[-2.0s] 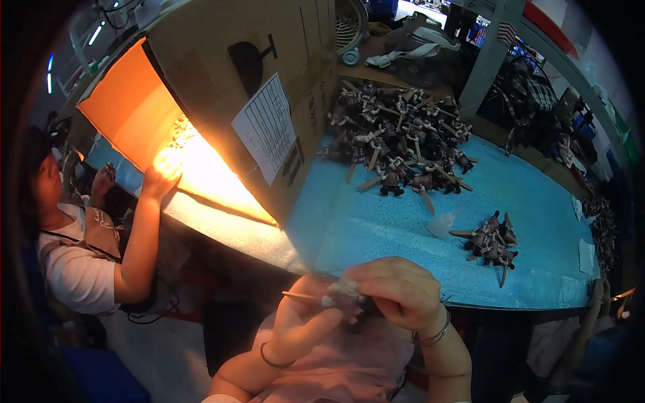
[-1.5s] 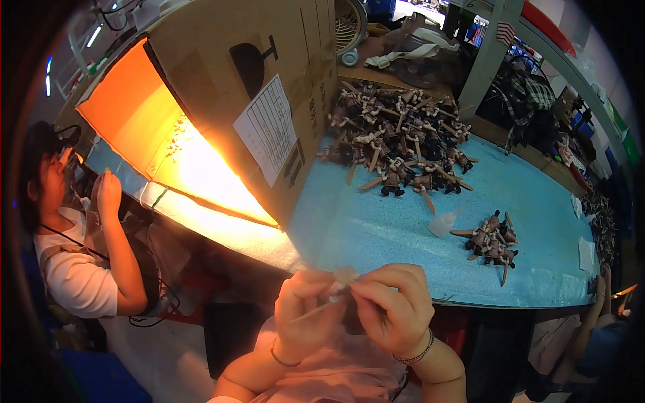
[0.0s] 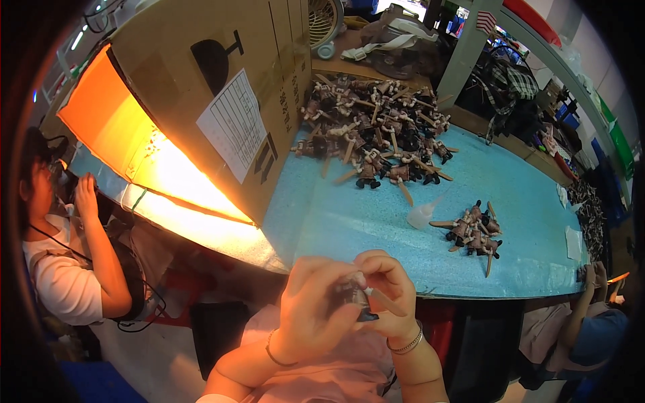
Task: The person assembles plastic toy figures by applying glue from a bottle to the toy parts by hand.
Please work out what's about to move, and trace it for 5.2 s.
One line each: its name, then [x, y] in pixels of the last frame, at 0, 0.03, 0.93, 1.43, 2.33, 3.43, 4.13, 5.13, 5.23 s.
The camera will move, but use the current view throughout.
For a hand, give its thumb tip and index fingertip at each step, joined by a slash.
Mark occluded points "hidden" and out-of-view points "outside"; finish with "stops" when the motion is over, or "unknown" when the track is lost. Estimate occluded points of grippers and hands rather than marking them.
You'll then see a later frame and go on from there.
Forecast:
translucent glue bottle: [419, 216] [419, 216] [419, 216] [419, 216] [396, 240] [423, 343] [428, 346] [421, 336] [428, 332]
toy figure with sword: [353, 297] [353, 297] [390, 266] [461, 228] stops
toy figure with sword: [368, 172] [368, 172] [368, 172] [368, 162] [338, 246] [314, 274] [313, 270] stops
left hand: [354, 303]/[353, 268] [357, 304]/[352, 267] [381, 300]/[367, 243] [367, 173]/[346, 157] [335, 248]/[335, 238] [312, 277]/[307, 280] [310, 273]/[304, 275] [310, 277]/[300, 264] [312, 277]/[301, 264]
right hand: [348, 330]/[363, 268] [347, 329]/[364, 268] [379, 291]/[392, 240] [453, 242]/[464, 210] [380, 254]/[391, 237] [386, 378]/[427, 329] [397, 394]/[435, 333] [384, 367]/[419, 322] [390, 365]/[425, 316]

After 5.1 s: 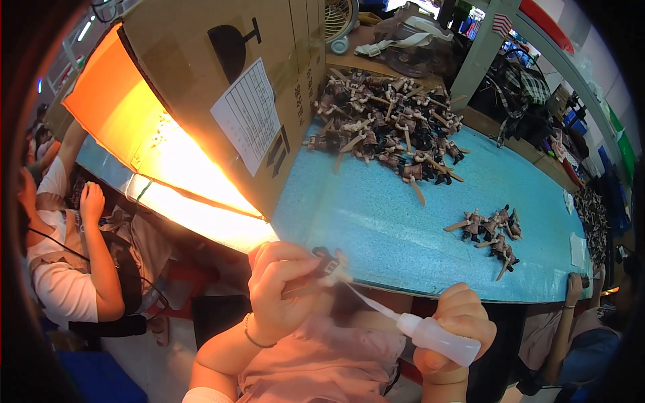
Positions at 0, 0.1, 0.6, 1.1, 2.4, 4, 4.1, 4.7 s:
translucent glue bottle: [440, 340] [447, 335] [451, 338] [450, 329] hidden [434, 216] stops
toy figure with sword: [329, 268] [330, 267] [332, 268] [328, 264] [201, 312] [367, 321] [368, 322] [360, 310]
small beige toy part: hidden hidden hidden hidden hidden [376, 311] [376, 312] [364, 293]
left hand: [321, 276]/[312, 262] [323, 275]/[314, 262] [323, 277]/[313, 265] [319, 273]/[311, 259] [209, 321]/[190, 313] [356, 334]/[362, 319] [357, 337]/[362, 320] [348, 308]/[346, 293]
right hand: [397, 370]/[435, 324] [404, 368]/[441, 319] [418, 382]/[452, 320] [408, 359]/[443, 313] [253, 167]/[262, 167] [393, 306]/[386, 307] [392, 309]/[387, 308] [378, 313]/[381, 307]

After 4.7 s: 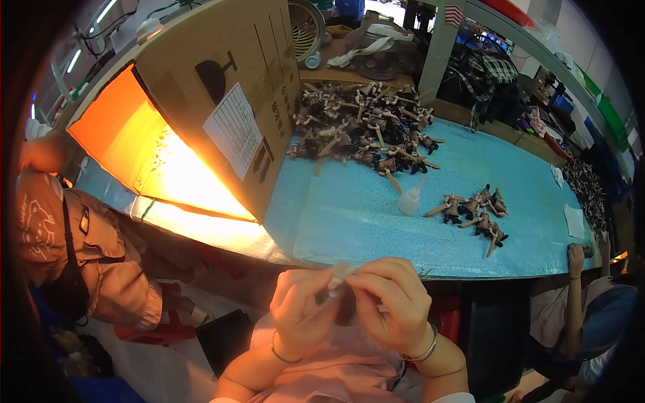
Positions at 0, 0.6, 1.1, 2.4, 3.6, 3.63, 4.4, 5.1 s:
toy figure with sword: [341, 287] [340, 275] [354, 274] [390, 298] [380, 284] [381, 285] [459, 216] [456, 216]
left hand: [333, 290]/[327, 272] [332, 280]/[326, 268] [332, 275]/[327, 270] [373, 326]/[360, 272] [372, 313]/[359, 257] [372, 312]/[360, 257] [392, 174]/[389, 169] [334, 201]/[338, 179]
right hand: [357, 288]/[355, 278] [341, 287]/[346, 259] [342, 283]/[360, 260] [354, 317]/[367, 274] [379, 315]/[376, 268] [377, 315]/[377, 267] [448, 233]/[460, 207] [440, 216]/[453, 195]

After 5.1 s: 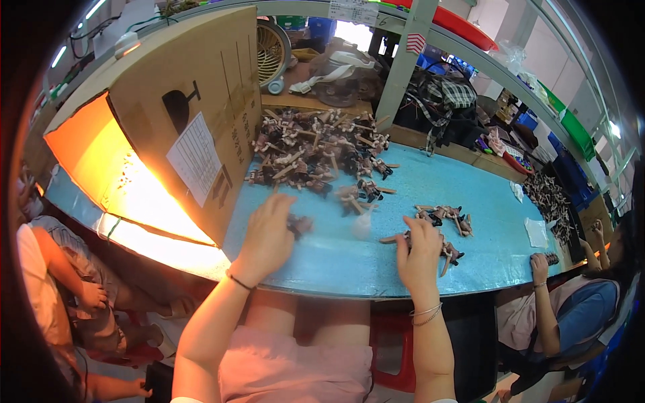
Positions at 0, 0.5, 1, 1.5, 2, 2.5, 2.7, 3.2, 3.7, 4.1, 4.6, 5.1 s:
translucent glue bottle: [362, 226] [372, 240] [423, 288] [408, 327] [405, 329] [413, 333] [408, 333] [416, 330] [416, 328] [417, 326] [411, 329] [391, 264]
toy figure with sword: [297, 225] [302, 229] [308, 272] [313, 283] [312, 284] [309, 283] [309, 284] [311, 286] [310, 287] [312, 290] [312, 291] [281, 284]
left hand: [291, 227]/[295, 206] [306, 234]/[295, 227] [305, 280]/[292, 269] [314, 289]/[295, 283] [310, 288]/[293, 284] [307, 287]/[289, 284] [309, 290]/[290, 283] [310, 296]/[291, 282] [308, 299]/[288, 281] [308, 302]/[290, 284] [304, 298]/[290, 283] [286, 296]/[267, 282]
right hand: [395, 239]/[407, 219] [361, 247]/[370, 233] [425, 304]/[428, 276] [389, 366]/[415, 318] [384, 372]/[410, 320] [401, 373]/[417, 323] [393, 374]/[414, 324] [406, 370]/[421, 322] [405, 367]/[421, 318] [411, 363]/[425, 317] [400, 370]/[419, 320] [389, 267]/[398, 258]

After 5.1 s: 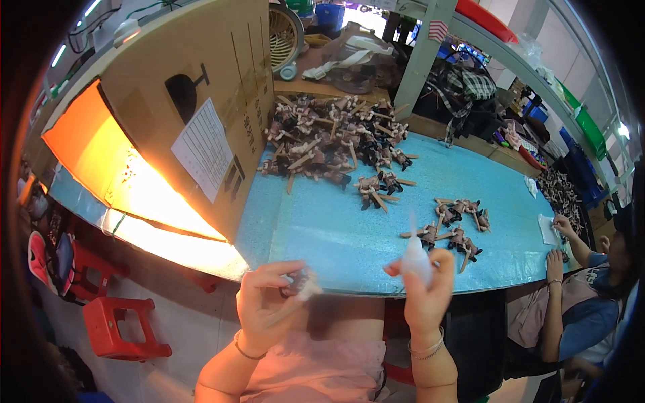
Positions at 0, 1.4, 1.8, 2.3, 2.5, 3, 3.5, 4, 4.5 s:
translucent glue bottle: [416, 262] hidden hidden [344, 217] stops
toy figure with sword: [300, 284] [149, 313] [161, 305] [178, 311] [163, 315] [175, 301] [281, 288] [340, 290] [339, 296]
small beige toy part: hidden hidden hidden hidden hidden hidden hidden [355, 273] [344, 284]
left hand: [306, 296]/[286, 283] [156, 322]/[144, 318] [171, 314]/[156, 311] [184, 319]/[168, 313] [173, 320]/[157, 316] [181, 307]/[169, 299] [286, 298]/[279, 285] [338, 304]/[326, 284] [334, 309]/[323, 288]
right hand: [416, 267]/[424, 256] [199, 136]/[208, 124] [212, 149]/[217, 144] [206, 171]/[211, 173] [179, 175]/[186, 170] [219, 262]/[214, 254] [322, 259]/[321, 250] [357, 276]/[364, 263] [363, 289]/[357, 276]

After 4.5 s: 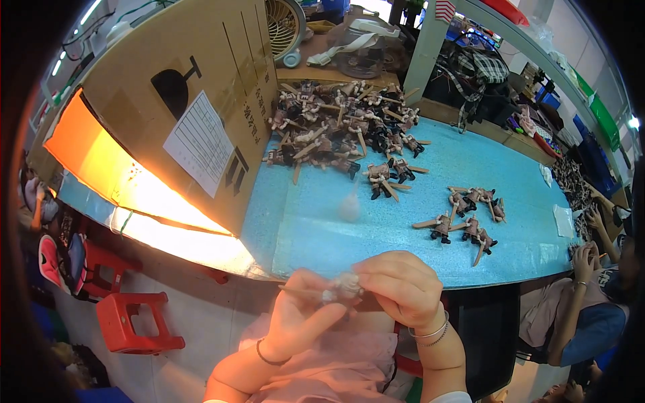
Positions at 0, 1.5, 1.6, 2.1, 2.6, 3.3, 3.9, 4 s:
toy figure with sword: [344, 293] [364, 284] [367, 299] [367, 289] [370, 284] [361, 293] stops
left hand: [339, 307]/[328, 285] [334, 285]/[329, 258] [343, 289]/[350, 271] [362, 315]/[352, 265] [372, 321]/[337, 256] [353, 320]/[332, 256] stops
right hand: [369, 287]/[362, 274] [348, 317]/[366, 263] [357, 331]/[367, 269] [354, 324]/[367, 258] [370, 310]/[359, 264] [357, 320]/[366, 269] stops

